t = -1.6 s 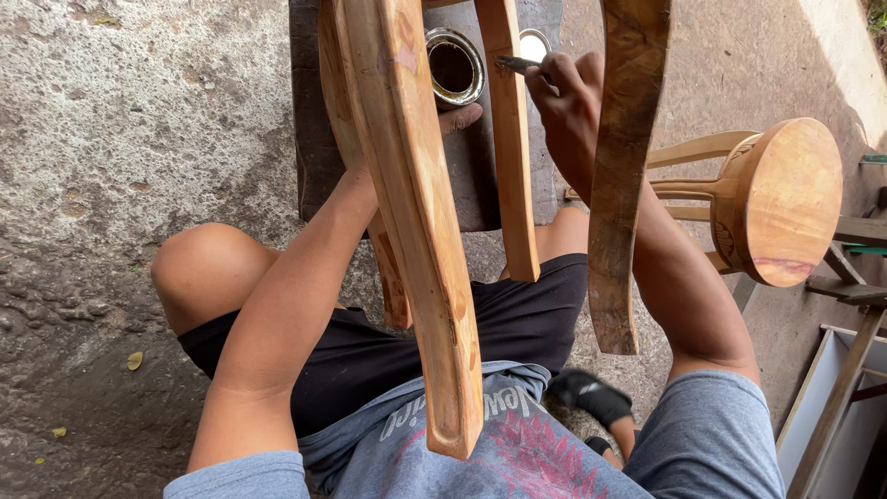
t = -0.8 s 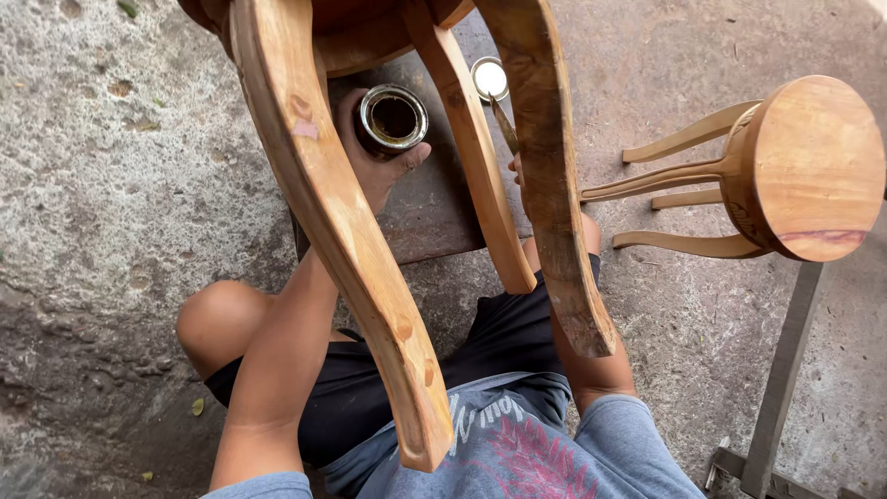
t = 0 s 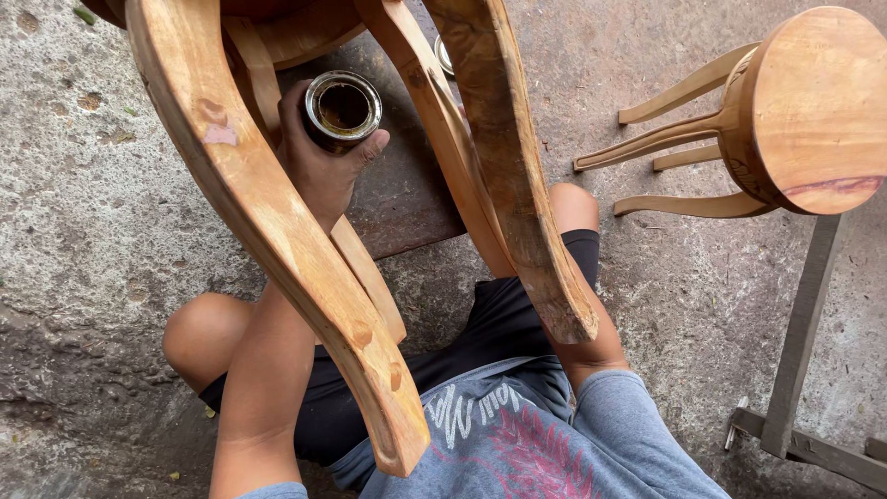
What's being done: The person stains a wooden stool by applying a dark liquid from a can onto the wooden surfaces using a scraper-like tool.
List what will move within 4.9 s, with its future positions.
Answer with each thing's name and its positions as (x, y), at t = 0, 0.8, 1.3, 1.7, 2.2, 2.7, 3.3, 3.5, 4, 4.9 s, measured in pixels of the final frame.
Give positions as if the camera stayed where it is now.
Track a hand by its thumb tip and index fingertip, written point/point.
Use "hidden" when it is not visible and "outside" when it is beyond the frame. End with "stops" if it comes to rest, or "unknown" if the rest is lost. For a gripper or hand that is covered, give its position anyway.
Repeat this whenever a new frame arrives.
small open yellow-labelled stain can: (341, 111) (328, 115) (277, 134) (298, 208) (307, 238) (312, 230) (316, 232) (315, 233) (311, 230) (317, 227)
thin metal scraper blade: (467, 128) (457, 116) (436, 266) (433, 275) (412, 290) (421, 296) (416, 303) (415, 301) (411, 288) (450, 295)
left hand: (387, 137)/(316, 85) (379, 149)/(312, 86) (311, 153)/(278, 131) (309, 204)/(268, 186) (290, 226)/(244, 214) (340, 239)/(294, 222) (352, 247)/(304, 227) (352, 245)/(305, 226) (355, 246)/(306, 224) (351, 251)/(299, 225)
right hand: (471, 137)/(467, 118) (485, 169)/(485, 150) (449, 277)/(439, 256) (443, 288)/(431, 272) (433, 299)/(418, 284) (440, 310)/(425, 293) (437, 315)/(417, 300) (437, 313)/(418, 297) (436, 300)/(419, 284) (449, 298)/(432, 286)

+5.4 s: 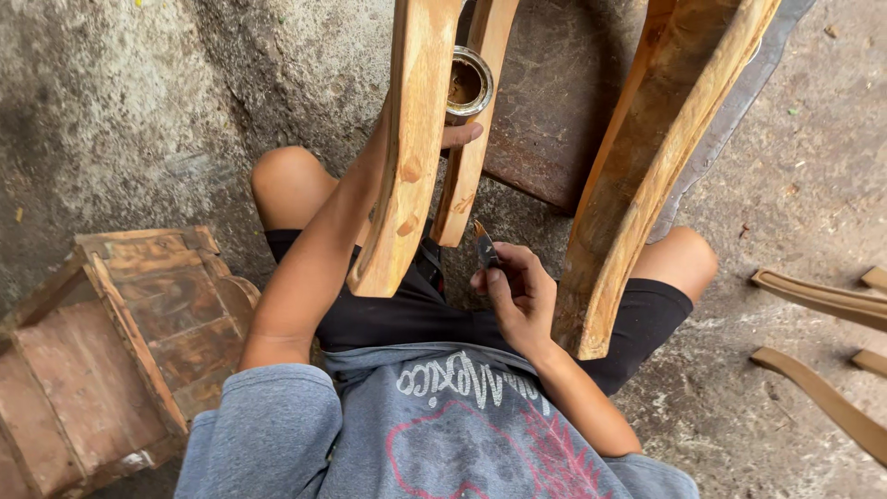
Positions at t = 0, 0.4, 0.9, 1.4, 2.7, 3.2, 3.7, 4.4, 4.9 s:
small open yellow-labelled stain can: (467, 86) (461, 82) (461, 87) (474, 95) (461, 145) (473, 114) (532, 43) (551, 72) (540, 57)
thin metal scraper blade: (488, 254) (441, 280) (440, 282) (439, 283) (474, 279) (512, 250) (553, 230) (650, 43) outside
left hand: (478, 135)/(460, 84) (479, 129)/(464, 103) (478, 132)/(465, 84) (457, 124)/(455, 77) (483, 194)/(463, 130) (494, 156)/(476, 70) (538, 99)/outside (540, 112)/(557, 24) (532, 98)/(544, 8)
right hand: (495, 270)/(493, 250) (447, 293)/(442, 279) (397, 287)/(404, 267) (449, 296)/(440, 282) (482, 293)/(485, 269) (519, 263)/(524, 240) (547, 252)/(567, 227) (652, 113)/(648, 46) (631, 76)/outside

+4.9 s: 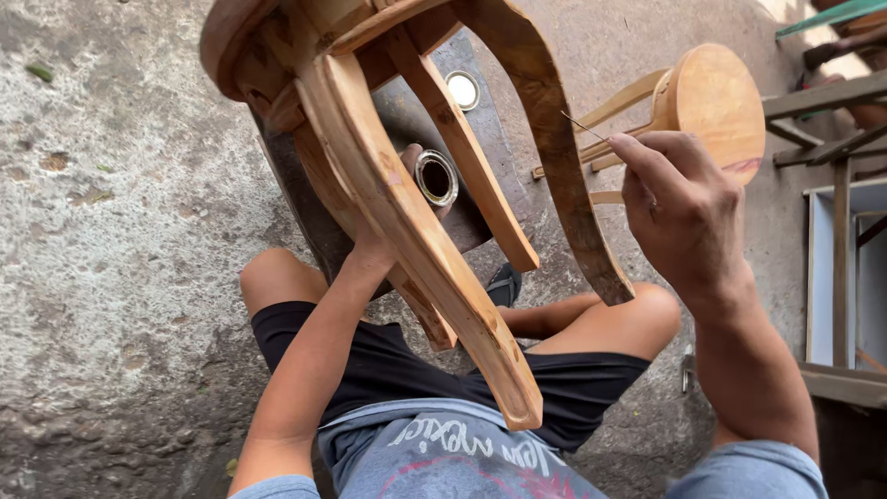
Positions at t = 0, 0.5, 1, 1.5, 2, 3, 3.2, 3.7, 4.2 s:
thin metal scraper blade: (599, 136) (606, 173) (614, 188) (614, 185) (608, 170) (618, 196) (643, 190) (701, 251) (711, 322)
left hand: (448, 203)/(412, 152) (448, 204)/(414, 148) (458, 209)/(422, 150) (453, 209)/(425, 152) (452, 208)/(426, 152) (455, 211)/(426, 152) (451, 213)/(424, 154) (452, 210)/(433, 155) (450, 213)/(437, 155)
right hand: (632, 165)/(618, 138) (606, 191)/(592, 163) (600, 209)/(592, 177) (588, 206)/(588, 171) (597, 181)/(589, 161) (605, 215)/(592, 188) (629, 198)/(615, 175) (716, 267)/(718, 248) (704, 322)/(725, 305)

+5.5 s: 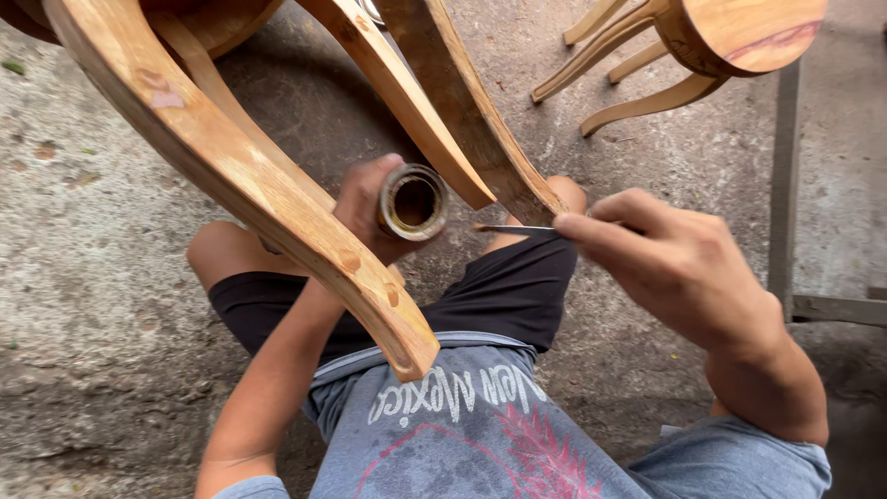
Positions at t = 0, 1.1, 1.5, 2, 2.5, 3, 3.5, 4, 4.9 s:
small open yellow-labelled stain can: (412, 202) (455, 197) (455, 192) (456, 189) (458, 191) (455, 188) (456, 189) (452, 186) (459, 190)
thin metal scraper blade: (543, 230) (605, 201) (597, 194) (596, 211) (586, 193) (581, 214) (571, 185) (580, 185) (581, 186)
left hand: (444, 230)/(396, 160) (451, 215)/(460, 159) (450, 202)/(459, 157) (450, 190)/(459, 151) (457, 188)/(462, 154) (453, 184)/(455, 154) (453, 182)/(463, 146) (454, 180)/(467, 125) (457, 193)/(453, 169)
right hand: (584, 252)/(561, 222) (601, 225)/(565, 200) (599, 219)/(564, 195) (589, 232)/(552, 207) (585, 220)/(556, 194) (575, 238)/(539, 214) (567, 213)/(537, 191) (581, 204)/(551, 184) (581, 209)/(561, 197)

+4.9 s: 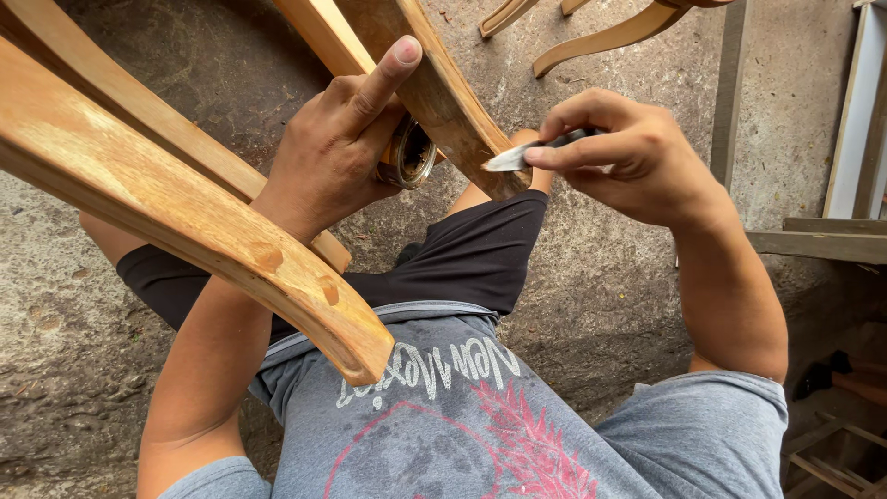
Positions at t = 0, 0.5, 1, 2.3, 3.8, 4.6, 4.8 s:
small open yellow-labelled stain can: (407, 154) (411, 160) (411, 157) (413, 157) (419, 159) (420, 169) (413, 165)
thin metal scraper blade: (552, 147) (616, 127) (595, 157) (572, 135) (579, 175) (626, 141) (591, 158)
left hand: (405, 156)/(399, 127) (414, 161)/(401, 128) (410, 154)/(398, 128) (420, 155)/(409, 118) (431, 164)/(410, 131) (421, 181)/(417, 119) (423, 169)/(411, 123)
right hand: (550, 173)/(530, 162) (603, 154)/(573, 144) (578, 187)/(546, 164) (582, 161)/(569, 140) (621, 181)/(588, 162) (618, 146)/(628, 122) (593, 172)/(598, 153)

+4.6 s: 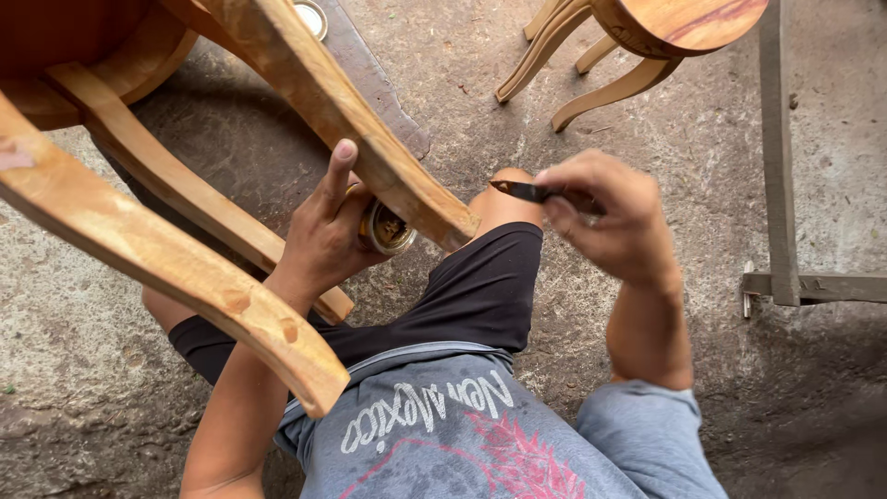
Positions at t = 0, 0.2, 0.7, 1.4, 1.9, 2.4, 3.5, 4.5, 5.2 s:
small open yellow-labelled stain can: (388, 227) (387, 224) (387, 227) (400, 202) (382, 240) (447, 262) (495, 198) (499, 183) (551, 69)
thin metal scraper blade: (547, 195) (530, 211) (508, 212) (507, 213) (533, 189) hidden hidden (530, 218) (565, 117)
round wooden stool with one dark-grained leg: (152, 111) (152, 111) (152, 111) (152, 111) (152, 111) (152, 111) (148, 93) (99, 98) (133, 112)
left hand: (394, 237)/(379, 187) (400, 227)/(379, 190) (412, 220)/(377, 167) (410, 210)/(381, 162) (412, 257)/(368, 202) (453, 300)/(423, 231) (429, 212)/(391, 175) (169, 391)/(185, 240) (244, 360)/(222, 228)
right hand: (545, 200)/(542, 179) (538, 223)/(532, 206) (533, 221)/(521, 204) (536, 223)/(522, 205) (532, 200)/(529, 191) (480, 242)/(459, 248) (526, 204)/(503, 195) (532, 194)/(508, 175) (626, 92)/(544, 62)

